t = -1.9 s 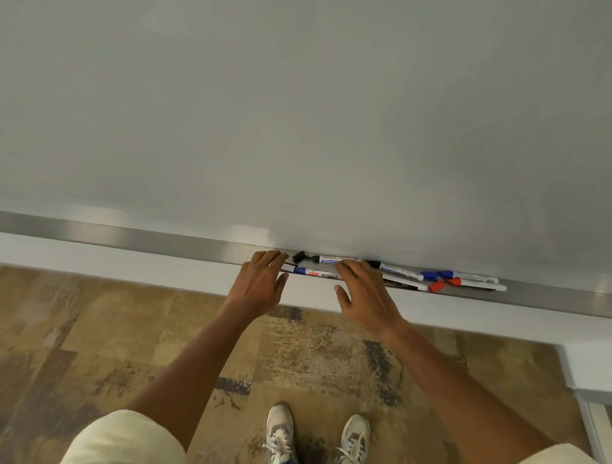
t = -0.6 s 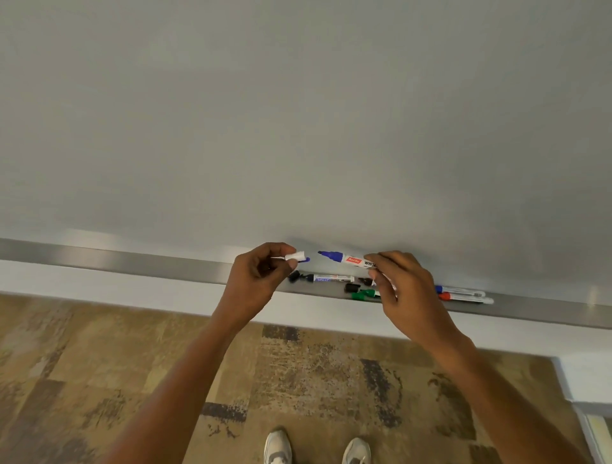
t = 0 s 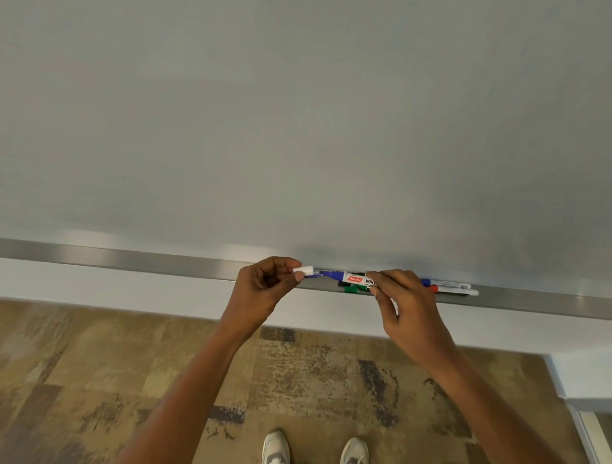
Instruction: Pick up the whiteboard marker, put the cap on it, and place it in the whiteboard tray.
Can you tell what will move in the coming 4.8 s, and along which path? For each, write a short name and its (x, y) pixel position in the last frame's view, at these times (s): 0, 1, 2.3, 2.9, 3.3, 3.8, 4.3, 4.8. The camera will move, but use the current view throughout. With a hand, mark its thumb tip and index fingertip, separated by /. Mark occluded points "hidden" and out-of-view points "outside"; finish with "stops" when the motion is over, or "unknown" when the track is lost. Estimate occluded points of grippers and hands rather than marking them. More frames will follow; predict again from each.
white marker with blue tip and red logo: (359, 280) (349, 283) (312, 281) stops
white marker cap with blue clip: (304, 272) (316, 281) (287, 279) stops
black marker with blue lettering: (322, 272) (322, 272) (322, 272) (320, 272) (321, 275) (322, 270) (349, 232) (357, 253)
black marker cap: (290, 270) (290, 270) (290, 270) (290, 268) (290, 269) (290, 263) (295, 228) (307, 241)
left hand: (300, 274)/(300, 265) (308, 283)/(309, 278) (283, 276)/(282, 274) (287, 265)/(287, 263) (289, 268)/(291, 267) (287, 267)/(287, 264) (293, 235)/(290, 226) (300, 245)/(298, 232)
right hand: (374, 291)/(367, 271) (352, 293)/(347, 274) (335, 283)/(326, 275) (341, 279)/(330, 275) (337, 282)/(331, 281) (343, 281)/(334, 274) (364, 238)/(359, 226) (368, 257)/(359, 247)

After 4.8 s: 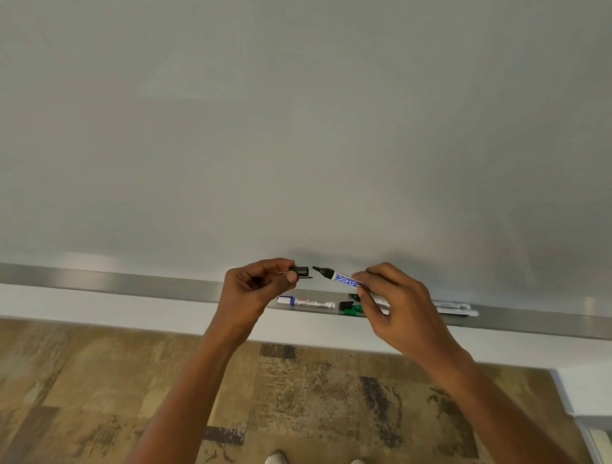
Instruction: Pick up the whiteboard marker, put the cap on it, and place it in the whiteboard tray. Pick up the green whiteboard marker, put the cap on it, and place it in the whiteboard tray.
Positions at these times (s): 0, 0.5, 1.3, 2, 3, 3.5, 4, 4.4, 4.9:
black marker with blue lettering: (352, 282) (352, 291) (348, 295) (337, 278) (307, 289) (308, 296) (309, 295) (317, 295) (317, 295)
black marker cap: (300, 272) (301, 282) (315, 288) (307, 273) (285, 289) (286, 295) (286, 295) (294, 295) (294, 295)
left hand: (294, 276)/(292, 262) (295, 283)/(295, 267) (301, 288)/(306, 279) (295, 276)/(298, 266) (276, 289)/(277, 284) (276, 296)/(281, 297) (277, 291)/(275, 291) (305, 288)/(303, 282) (352, 312)/(355, 302)
right hand: (362, 287)/(354, 276) (362, 298)/(353, 283) (349, 300)/(341, 285) (338, 284)/(333, 267) (336, 299)/(327, 298) (336, 307)/(329, 308) (337, 304)/(327, 296) (382, 301)/(377, 293) (391, 317)/(382, 306)

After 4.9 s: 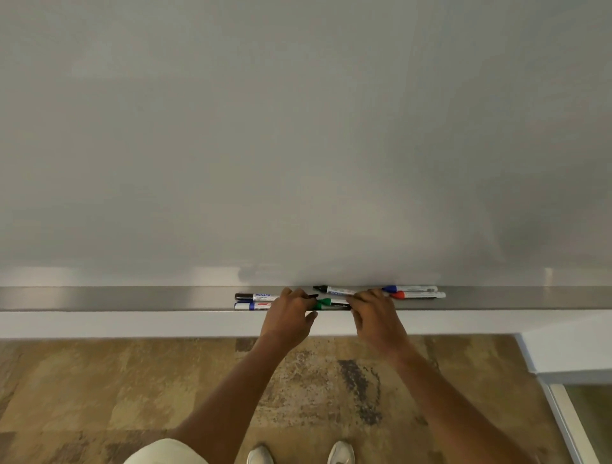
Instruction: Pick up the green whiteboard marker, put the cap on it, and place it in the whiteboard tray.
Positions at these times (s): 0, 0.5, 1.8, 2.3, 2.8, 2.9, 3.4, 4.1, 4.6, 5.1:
green marker with black label: (342, 303) (347, 304) (373, 277) (363, 295) (361, 279) (355, 277) (342, 301) (336, 307) stops
green marker cap: (315, 306) (316, 306) (325, 275) (335, 292) (333, 278) (325, 274) (318, 300) (314, 307) stops
left hand: (316, 308)/(319, 296) (313, 304)/(317, 301) (320, 280)/(323, 268) (320, 292)/(324, 281) (322, 278)/(324, 271) (315, 272)/(316, 266) (313, 298)/(316, 289) (310, 300)/(311, 298) (306, 294)/(314, 290) (307, 291)/(313, 286)
right hand: (356, 308)/(347, 297) (360, 307)/(350, 296) (393, 289)/(380, 268) (373, 302)/(364, 281) (365, 285)/(356, 267) (368, 284)/(357, 265) (358, 301)/(350, 289) (359, 314)/(346, 301) (367, 300)/(354, 295) (376, 312)/(366, 302)

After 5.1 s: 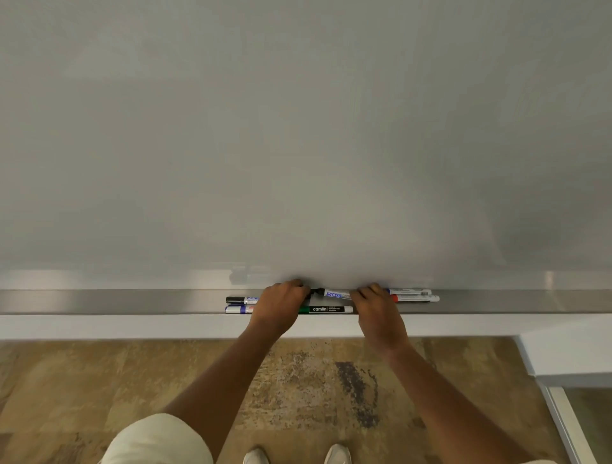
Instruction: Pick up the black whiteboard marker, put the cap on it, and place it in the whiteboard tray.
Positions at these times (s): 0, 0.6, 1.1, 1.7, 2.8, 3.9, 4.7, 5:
black marker with blue lettering: (341, 296) (362, 270) (358, 289) (354, 309) (336, 296) (326, 301) (354, 298) (354, 298)
black marker cap: (307, 293) (304, 281) (295, 284) (313, 287) (308, 290) (303, 302) (299, 295) (299, 295)
left hand: (298, 295)/(305, 289) (297, 288)/(305, 273) (291, 288)/(292, 272) (296, 277)/(304, 273) (300, 281)/(297, 278) (284, 308)/(303, 297) (351, 302)/(354, 290) (380, 314)/(381, 299)
right hand: (368, 316)/(358, 306) (396, 298)/(381, 267) (399, 310)/(382, 277) (373, 300)/(356, 275) (359, 295)/(345, 284) (354, 306)/(335, 299) (409, 305)/(402, 297) (423, 310)/(410, 295)

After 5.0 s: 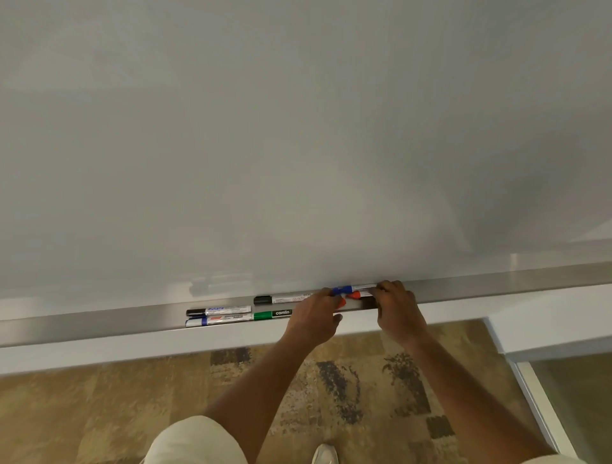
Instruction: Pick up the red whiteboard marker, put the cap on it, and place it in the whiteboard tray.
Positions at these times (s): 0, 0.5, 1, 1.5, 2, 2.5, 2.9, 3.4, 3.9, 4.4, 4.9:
red marker with black label: (369, 294) (375, 305) (382, 290) (390, 267) (376, 283) (374, 292) (379, 283) (363, 299) (354, 306) stops
red marker cap: (341, 302) (340, 308) (344, 295) (329, 260) (333, 278) (345, 287) (351, 281) (339, 300) (334, 308) (328, 308) (328, 308)
left hand: (341, 311)/(342, 297) (337, 306)/(337, 309) (339, 297)/(339, 295) (324, 268)/(327, 258) (328, 283)/(330, 272) (336, 286)/(340, 281) (344, 281)/(345, 276) (336, 296)/(339, 292) (330, 300)/(325, 303) (329, 288)/(326, 296) (328, 296)/(329, 294)
right hand: (383, 303)/(371, 290) (378, 310)/(369, 299) (388, 297)/(377, 287) (393, 280)/(383, 257) (378, 295)/(365, 270) (375, 299)/(361, 279) (379, 290)/(369, 266) (373, 302)/(366, 291) (371, 307)/(359, 296) (384, 300)/(374, 294) (381, 304)/(372, 298)

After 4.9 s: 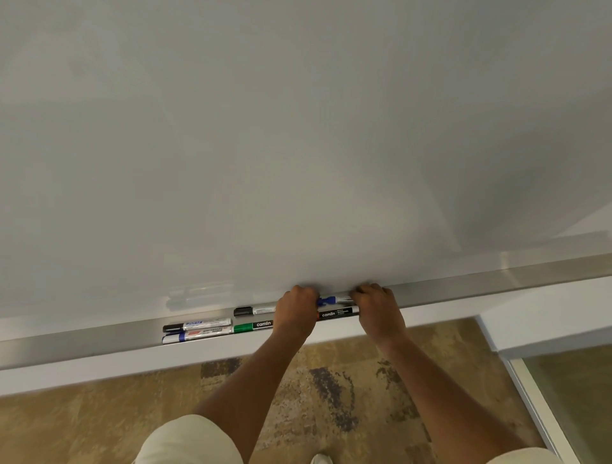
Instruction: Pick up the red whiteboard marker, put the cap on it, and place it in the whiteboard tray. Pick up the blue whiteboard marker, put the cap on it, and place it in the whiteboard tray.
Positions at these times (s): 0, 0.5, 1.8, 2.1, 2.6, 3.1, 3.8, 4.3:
blue marker with white barrel: (348, 298) (356, 291) (316, 342) (312, 337) (311, 305) (331, 305) (322, 308) (317, 311)
blue marker cap: (320, 301) (322, 297) (277, 320) (276, 317) (279, 296) (310, 303) (303, 309) (303, 311)
left hand: (311, 304)/(312, 302) (317, 301)/(319, 296) (278, 300)/(279, 279) (272, 298)/(279, 280) (279, 284)/(283, 270) (270, 316)/(274, 303) (279, 318)/(274, 314) (277, 317)/(277, 313)
right hand: (365, 310)/(356, 305) (376, 307)/(363, 290) (354, 305)/(338, 275) (348, 304)/(335, 280) (343, 286)/(330, 265) (356, 306)/(340, 295) (343, 308)/(332, 300) (341, 313)/(325, 300)

